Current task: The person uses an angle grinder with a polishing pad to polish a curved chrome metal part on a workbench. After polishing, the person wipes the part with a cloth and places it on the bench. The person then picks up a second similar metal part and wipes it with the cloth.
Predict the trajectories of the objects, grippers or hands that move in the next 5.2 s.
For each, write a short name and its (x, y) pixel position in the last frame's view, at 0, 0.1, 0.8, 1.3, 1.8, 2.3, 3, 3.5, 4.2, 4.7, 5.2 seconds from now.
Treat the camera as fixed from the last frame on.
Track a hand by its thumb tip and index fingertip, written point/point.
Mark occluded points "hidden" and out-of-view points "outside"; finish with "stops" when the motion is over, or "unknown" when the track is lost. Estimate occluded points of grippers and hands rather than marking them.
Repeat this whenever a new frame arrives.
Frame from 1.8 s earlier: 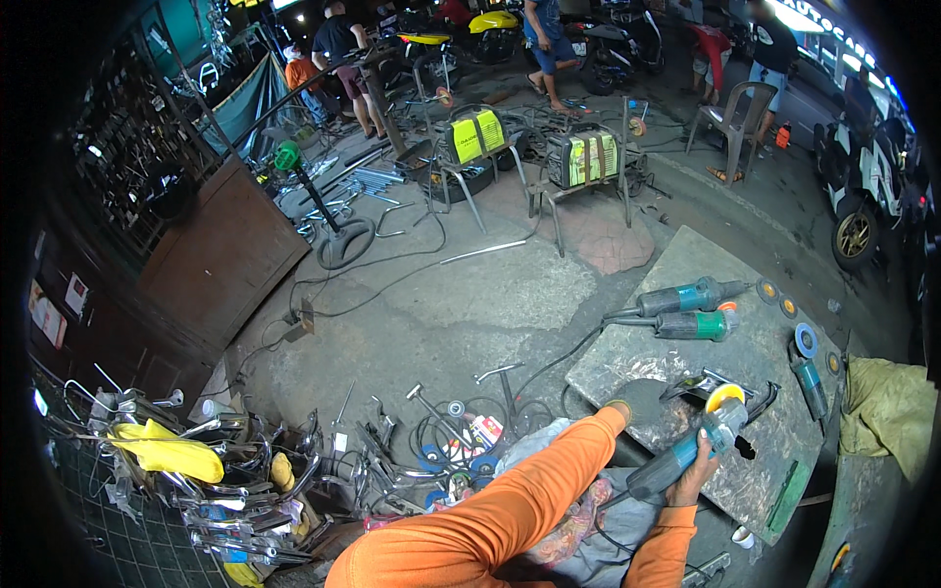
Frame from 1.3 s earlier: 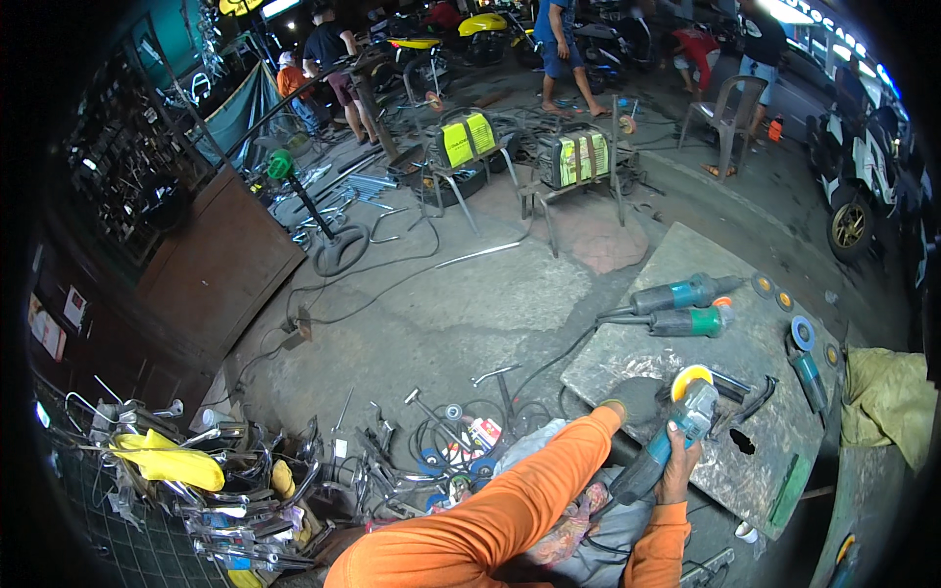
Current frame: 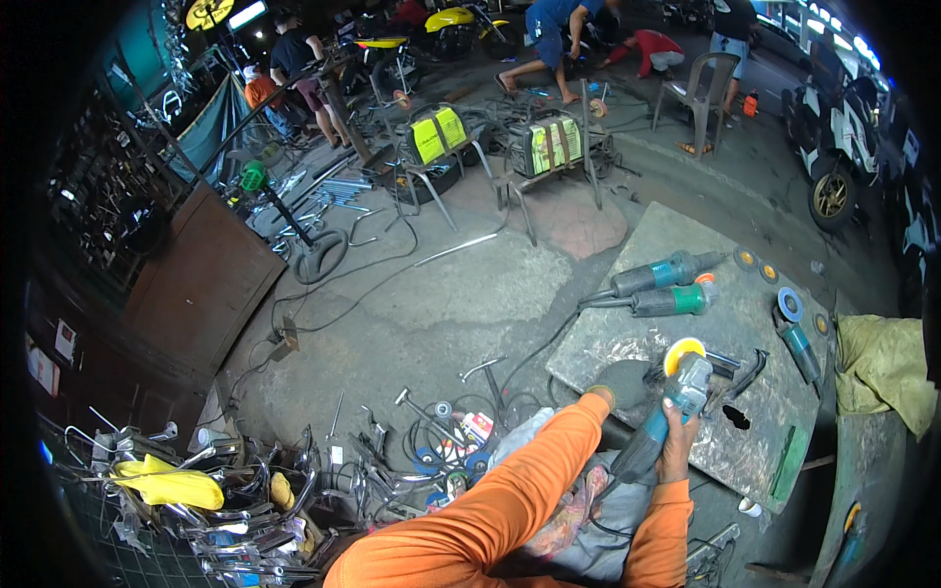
teal angle grinder with yellow polishing pad: (663, 413) (670, 414) (672, 415) (672, 412) (662, 411) (658, 410) (671, 424) (654, 428) (702, 440) (684, 424) (686, 414)
curved chrome metal bracket: (728, 367) (732, 369) (733, 367) (733, 368) (724, 371) (719, 374) (723, 364) (712, 364) (724, 377) (725, 345) (719, 323)
left hand: (646, 387)/(646, 375) (645, 386)/(645, 374) (647, 388)/(645, 376) (652, 387)/(648, 373) (639, 386)/(641, 374) (641, 390)/(640, 375) (636, 374)/(638, 368) (629, 333)/(627, 327) (707, 363)/(718, 336) (686, 347)/(698, 332) (657, 373)/(668, 346)
right hand: (668, 402)/(670, 396) (677, 401)/(678, 394) (673, 404)/(676, 399) (673, 403)/(675, 395) (655, 399)/(660, 393) (650, 399)/(658, 391) (670, 410)/(675, 406) (652, 415)/(655, 415) (731, 429)/(711, 423) (694, 408)/(688, 406) (683, 402)/(684, 398)

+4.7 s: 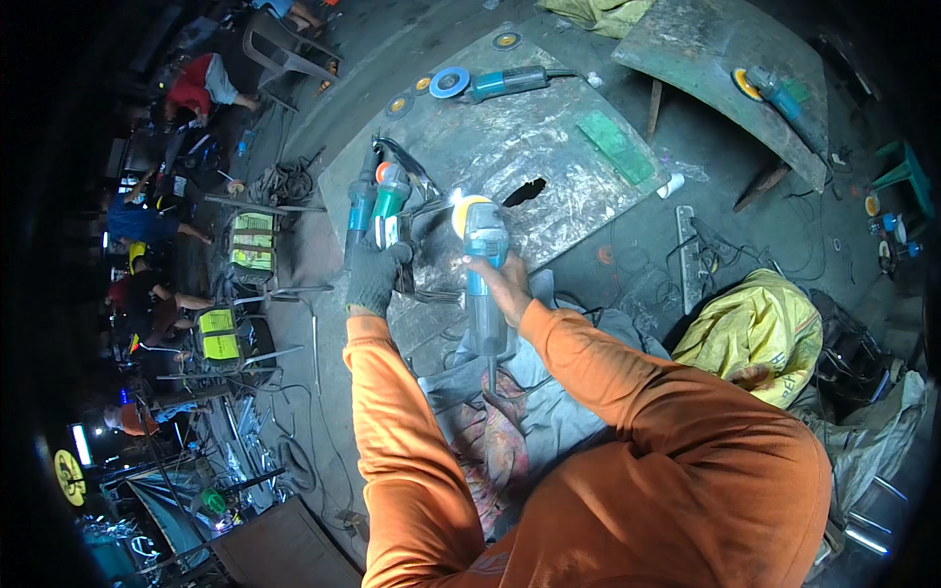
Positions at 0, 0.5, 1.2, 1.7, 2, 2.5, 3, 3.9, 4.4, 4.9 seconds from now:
teal angle grinder with yellow polishing pad: (484, 269) (469, 269) (653, 190) (539, 240) (563, 248) (521, 264) (498, 250) (546, 258) (568, 240) (553, 249)
curved chrome metal bracket: (419, 203) (380, 218) (411, 282) (430, 255) (442, 256) (438, 252) (428, 257) stops
left hand: (404, 247)/(400, 223) (408, 293)/(389, 272) (469, 278)/(452, 263) (481, 244)/(486, 237) (478, 273)/(467, 271) (417, 270)/(407, 272) (418, 270)/(409, 265) (437, 291)/(406, 272) (465, 370)/(459, 354) (471, 367)/(447, 343)
right hand: (466, 259)/(472, 254) (448, 274)/(456, 261) (640, 160)/(641, 166) (514, 216)/(523, 224) (534, 229)/(547, 234) (488, 249)/(499, 246) (466, 229)/(473, 232) (511, 240)/(518, 244) (535, 219)/(548, 232) (519, 228)/(526, 232)

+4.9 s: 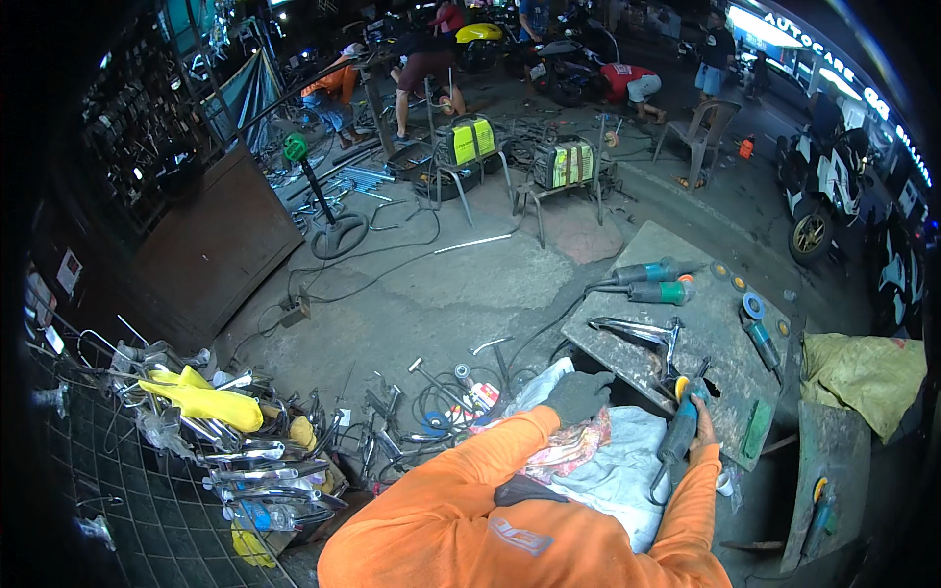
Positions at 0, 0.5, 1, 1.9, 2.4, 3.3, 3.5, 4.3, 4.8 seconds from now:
teal angle grinder with yellow polishing pad: (682, 422) (663, 412) (669, 413) (670, 415) (672, 413) (665, 414) stops
left hand: (604, 398)/(608, 373) (604, 400)/(606, 380) (602, 405)/(604, 386) (604, 403)/(606, 384) (605, 405)/(606, 385) (602, 396)/(599, 382) (603, 392)/(601, 377) outside outside/(626, 562)

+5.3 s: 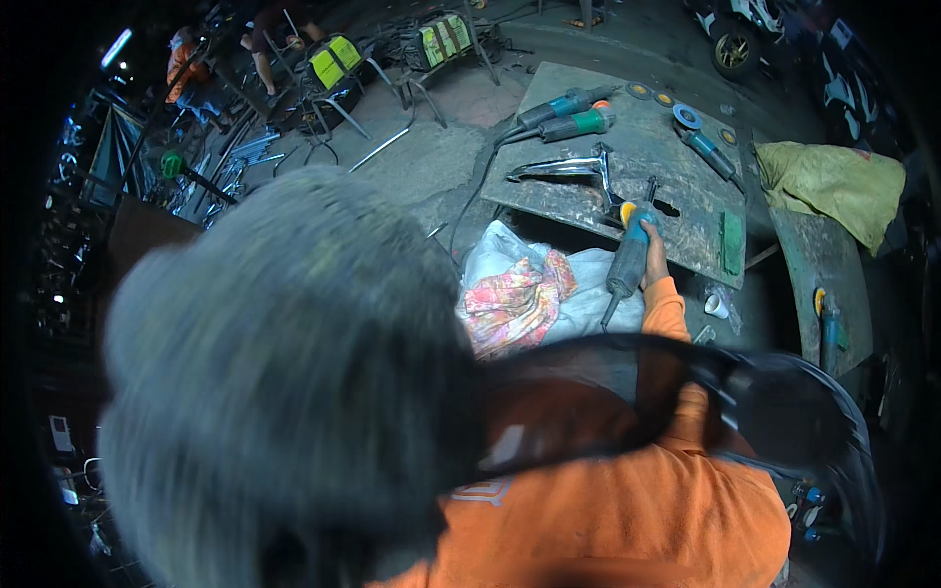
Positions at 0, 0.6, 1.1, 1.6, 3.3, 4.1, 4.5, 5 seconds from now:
teal angle grinder with yellow polishing pad: (631, 251) (641, 244) (671, 241) (669, 218) (676, 242) stops
pink patterned cloth: (515, 304) (515, 304) (515, 304) (515, 304) (515, 304) (565, 235) (618, 231) (536, 213)
dark safety glasses: (676, 404) (461, 251) (460, 269) (493, 262) hidden hidden hidden hidden
left hand: (315, 490)/(235, 379) (429, 281)/(429, 244) (425, 285)/(419, 274) (455, 274)/(445, 260) (584, 275)/(592, 218) (547, 237)/(547, 231) (602, 367)/(603, 347) (509, 216)/(496, 187)
right hand: (641, 221)/(630, 228) (656, 218)/(644, 223) (664, 231)/(680, 237) (654, 208)/(667, 208) (713, 193)/(712, 178) (525, 264)/(522, 256) (603, 223)/(581, 199) (559, 302)/(554, 285)

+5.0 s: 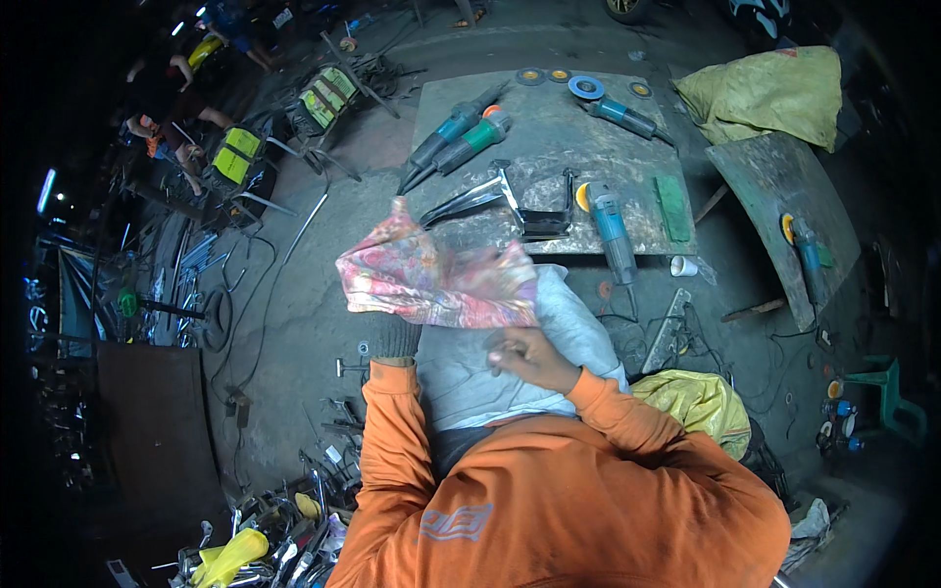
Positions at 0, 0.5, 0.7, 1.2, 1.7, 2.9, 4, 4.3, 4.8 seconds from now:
pink patterned cloth: (434, 279) (466, 216) (447, 241) (469, 215) (463, 217) (442, 253) (465, 220) (440, 232) (474, 253)
left hand: (421, 277)/(400, 251) (496, 213)/(485, 195) (453, 229)/(443, 220) (497, 198)/(489, 190) (485, 209)/(473, 206) (465, 238)/(441, 222) (494, 209)/(485, 193) (480, 219)/(461, 199) (493, 259)/(471, 235)
right hand: (492, 353)/(484, 335) (512, 233)/(529, 207) (515, 245)/(535, 213) (508, 246)/(538, 209) (510, 244)/(542, 208) (535, 219)/(543, 234) (512, 233)/(516, 240) (478, 301)/(484, 302) (465, 210)/(456, 194)

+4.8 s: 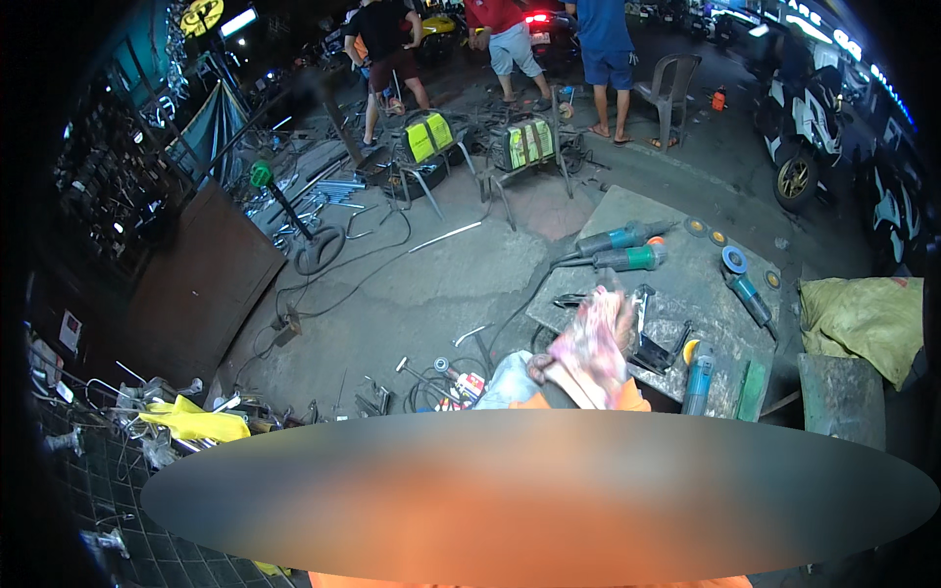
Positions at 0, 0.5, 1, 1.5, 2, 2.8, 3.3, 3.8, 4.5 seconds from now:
curved chrome metal bracket: (644, 335) (644, 335) (623, 307) (633, 273) (731, 390) (716, 429) (729, 445) (728, 429) (706, 423)
pink patterned cloth: (591, 345) (553, 355) (621, 343) (604, 324) (650, 394) (611, 381) (624, 390) (613, 387) (601, 380)
left hand: (605, 358)/(598, 331) (572, 350)/(575, 337) (630, 356)/(629, 348) (618, 319)/(621, 313) (644, 436)/(657, 412) (630, 385)/(645, 362) (650, 396)/(672, 369) (645, 378)/(650, 337) (630, 377)/(637, 356)
right hand: (614, 309)/(610, 293) (618, 429)/(614, 435) (609, 425)/(614, 435) (653, 425)/(640, 432) (761, 339)/(790, 330) (779, 351)/(781, 346) (782, 372)/(800, 374) (753, 372)/(753, 370) (748, 383)/(752, 385)

